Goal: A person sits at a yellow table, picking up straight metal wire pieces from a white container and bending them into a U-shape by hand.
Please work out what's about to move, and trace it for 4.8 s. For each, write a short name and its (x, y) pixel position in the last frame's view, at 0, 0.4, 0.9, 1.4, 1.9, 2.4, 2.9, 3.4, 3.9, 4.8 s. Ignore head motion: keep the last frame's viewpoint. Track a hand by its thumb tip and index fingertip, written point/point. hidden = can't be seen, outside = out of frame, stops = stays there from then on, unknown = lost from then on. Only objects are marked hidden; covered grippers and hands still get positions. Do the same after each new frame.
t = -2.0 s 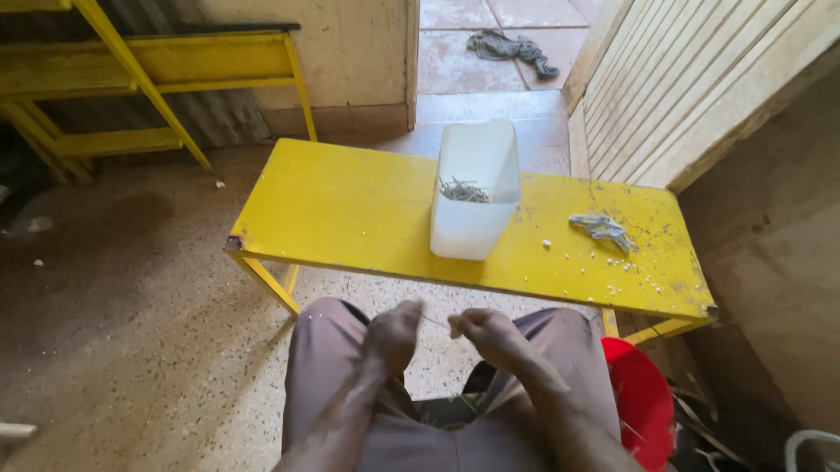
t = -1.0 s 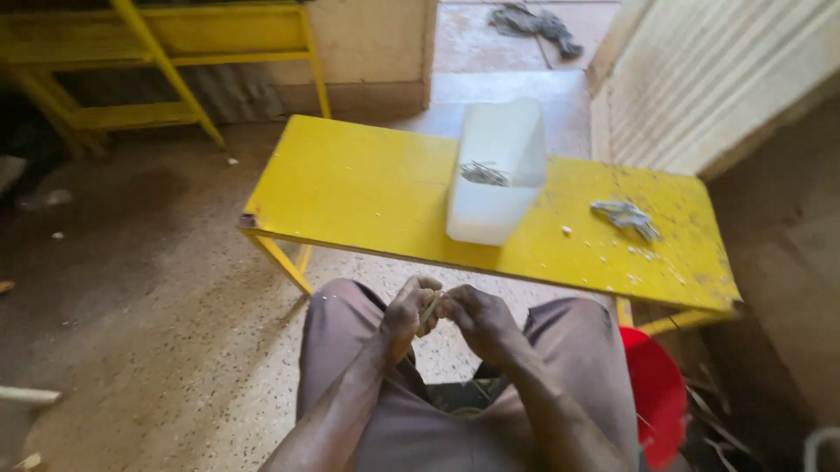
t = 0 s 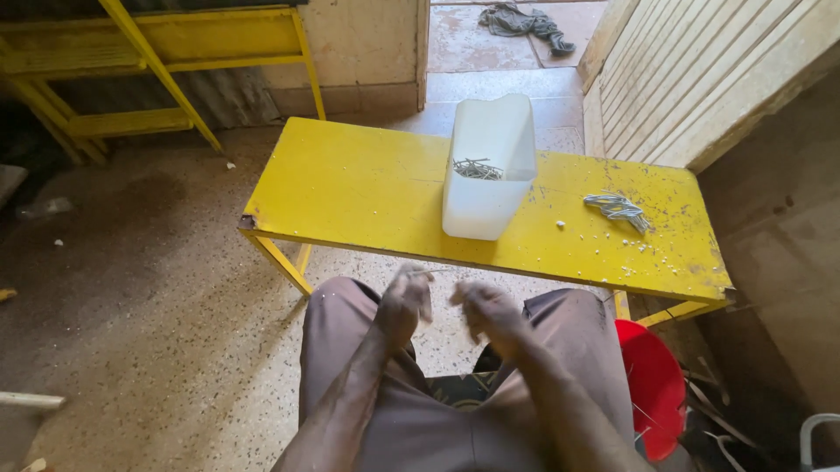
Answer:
thin folded metal wire: (433, 273) (451, 277) (449, 289) (466, 277) (460, 278) (408, 255) (435, 297) (446, 316) (452, 315) (453, 335)
left hand: (424, 281)/(433, 282) (443, 293)/(448, 290) (447, 288)/(438, 313) (445, 275)/(443, 312) (439, 276)/(433, 312) (391, 267)/(400, 301) (446, 312)/(452, 300) (462, 331)/(459, 336) (453, 309)/(454, 331) (452, 325)/(449, 345)
right hand: (461, 287)/(456, 307) (491, 273)/(473, 293) (477, 283)/(482, 319) (504, 260)/(493, 293) (497, 268)/(487, 298) (523, 256)/(503, 267) (479, 213)/(485, 210) (453, 296)/(449, 295) (458, 307)/(463, 322) (459, 322)/(467, 334)

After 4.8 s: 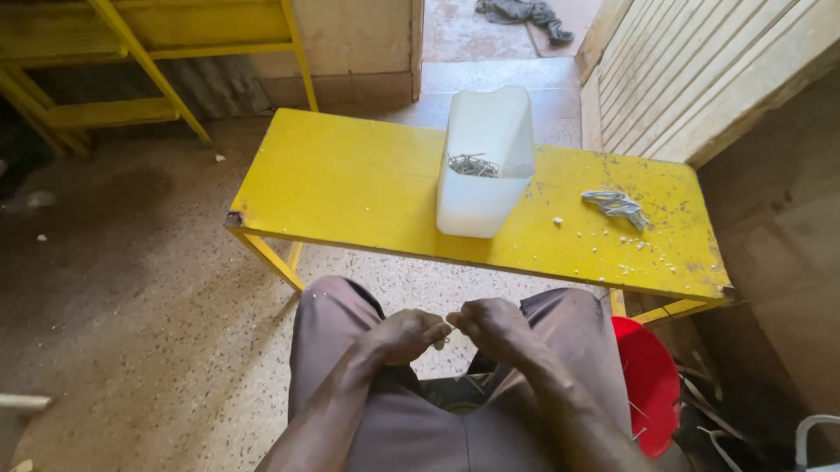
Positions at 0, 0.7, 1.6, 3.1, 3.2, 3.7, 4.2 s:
thin folded metal wire: (448, 329) (450, 302) (419, 309) (444, 279) (445, 275) (444, 273) (431, 271)
left hand: (446, 319)/(443, 340) (447, 292)/(450, 319) (427, 290)/(444, 282) (439, 281)/(440, 290) (437, 281)/(437, 292) (403, 254)/(426, 261) (419, 271)/(428, 296)
right hand: (454, 316)/(462, 328) (464, 286)/(460, 310) (459, 201)/(473, 216) (443, 290)/(453, 300) (456, 289)/(471, 296) (443, 280)/(442, 285) (464, 273)/(456, 273)

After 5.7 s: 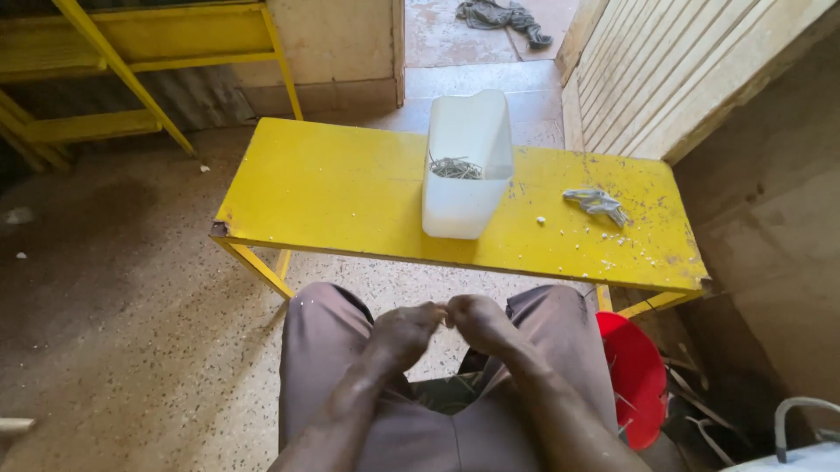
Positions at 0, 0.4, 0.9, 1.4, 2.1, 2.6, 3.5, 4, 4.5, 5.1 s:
thin folded metal wire: (442, 311) (429, 300) (435, 307) (438, 314) (446, 298) (442, 323) (438, 330) (439, 292) (440, 280) (482, 138)
left hand: (438, 317)/(442, 323) (418, 308)/(434, 305) (422, 296)/(439, 312) (437, 308)/(442, 327) (440, 301)/(441, 318) (439, 321)/(435, 327) (429, 329)/(422, 330) (430, 289)/(437, 300) (432, 278)/(441, 268) (442, 297)/(449, 282)
right hand: (448, 320)/(446, 328) (487, 156)/(497, 169) (445, 312)/(437, 329) (445, 300)/(450, 332) (456, 294)/(449, 312) (446, 311)/(446, 330) (440, 317)/(446, 339) (447, 289)/(441, 299) (428, 291)/(425, 296) (529, 110)/(536, 92)

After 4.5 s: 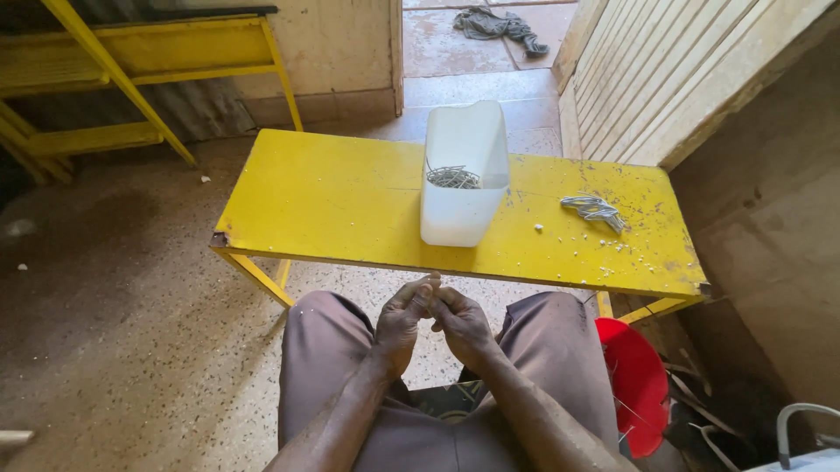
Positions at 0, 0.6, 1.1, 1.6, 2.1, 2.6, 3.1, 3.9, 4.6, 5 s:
thin folded metal wire: (434, 285) (473, 143) hidden hidden hidden hidden hidden hidden hidden hidden
coiled metal wire bundle: (587, 206) (587, 206) (578, 203) (521, 251) (434, 311) (447, 314) (457, 291) (414, 289) (411, 294) (430, 309)
left hand: (426, 283)/(436, 273) (436, 302)/(445, 286) (450, 321)/(456, 319) (440, 306)/(450, 314) (431, 301)/(430, 309) (429, 295)/(426, 315) (427, 299)/(435, 313) (430, 300)/(427, 296) (406, 283)/(415, 318) (432, 304)/(430, 332)
right hand: (423, 295)/(420, 301) (519, 115)/(525, 97) (584, 202)/(580, 192) (524, 247)/(519, 241) (445, 302)/(443, 283) (454, 282)/(451, 288) (462, 280)/(464, 282) (433, 311)/(434, 306) (451, 295)/(443, 305) (468, 283)/(471, 319)

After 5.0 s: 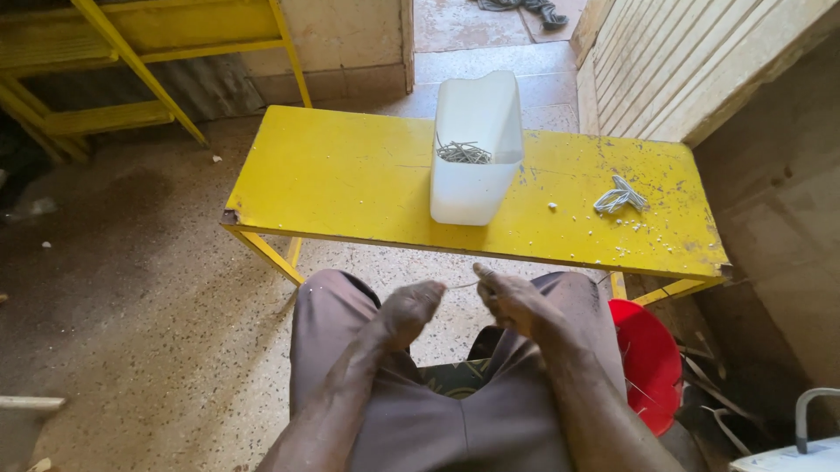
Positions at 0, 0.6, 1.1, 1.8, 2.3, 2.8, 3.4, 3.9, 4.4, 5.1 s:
coiled metal wire bundle: (441, 290) (470, 290) (437, 282) (441, 283) (441, 277) (433, 282) (408, 295) (422, 290) (441, 282) (441, 290)
left hand: (443, 284)/(440, 313) (467, 286)/(472, 318) (438, 281)/(436, 313) (424, 270)/(432, 313) (424, 267)/(428, 311) (422, 270)/(421, 314) (408, 270)/(414, 282) (440, 298)/(445, 293) (451, 285)/(444, 288) (448, 294)/(440, 293)
right hand: (480, 264)/(482, 301) (513, 243)/(509, 280) (493, 252)/(500, 294) (504, 252)/(498, 296) (499, 248)/(496, 296) (489, 257)/(493, 301) (530, 170)/(512, 187) (442, 249)/(444, 255) (448, 278)/(431, 296) (453, 269)/(450, 293)

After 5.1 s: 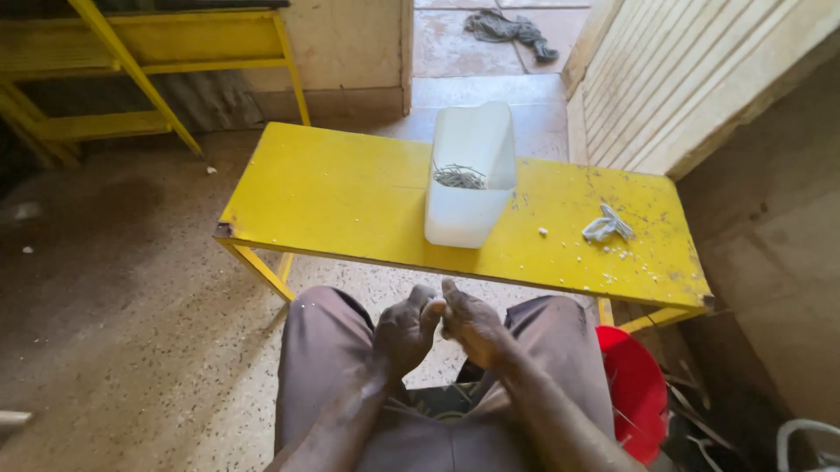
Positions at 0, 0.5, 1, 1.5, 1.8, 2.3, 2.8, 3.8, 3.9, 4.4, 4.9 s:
coiled metal wire bundle: (437, 302) (455, 298) (448, 303) (441, 290) (420, 300) (424, 304) (417, 291) (422, 286) (415, 288) (443, 299) (430, 295)
left hand: (444, 305)/(435, 305) (455, 298)/(458, 312) (435, 291)/(444, 313) (422, 270)/(454, 292) (423, 289)/(439, 281) (446, 306)/(439, 288) (418, 279)/(426, 283) (437, 286)/(430, 292) (430, 287)/(431, 290) (445, 309)/(443, 308) (430, 287)/(433, 289)
right hand: (450, 281)/(446, 305) (463, 273)/(466, 306) (454, 278)/(454, 308) (461, 276)/(457, 298) (501, 205)/(494, 198) (439, 280)/(440, 268) (425, 308)/(424, 304) (461, 299)/(455, 307) (454, 298)/(447, 300) (452, 289)/(463, 318) (445, 276)/(453, 321)

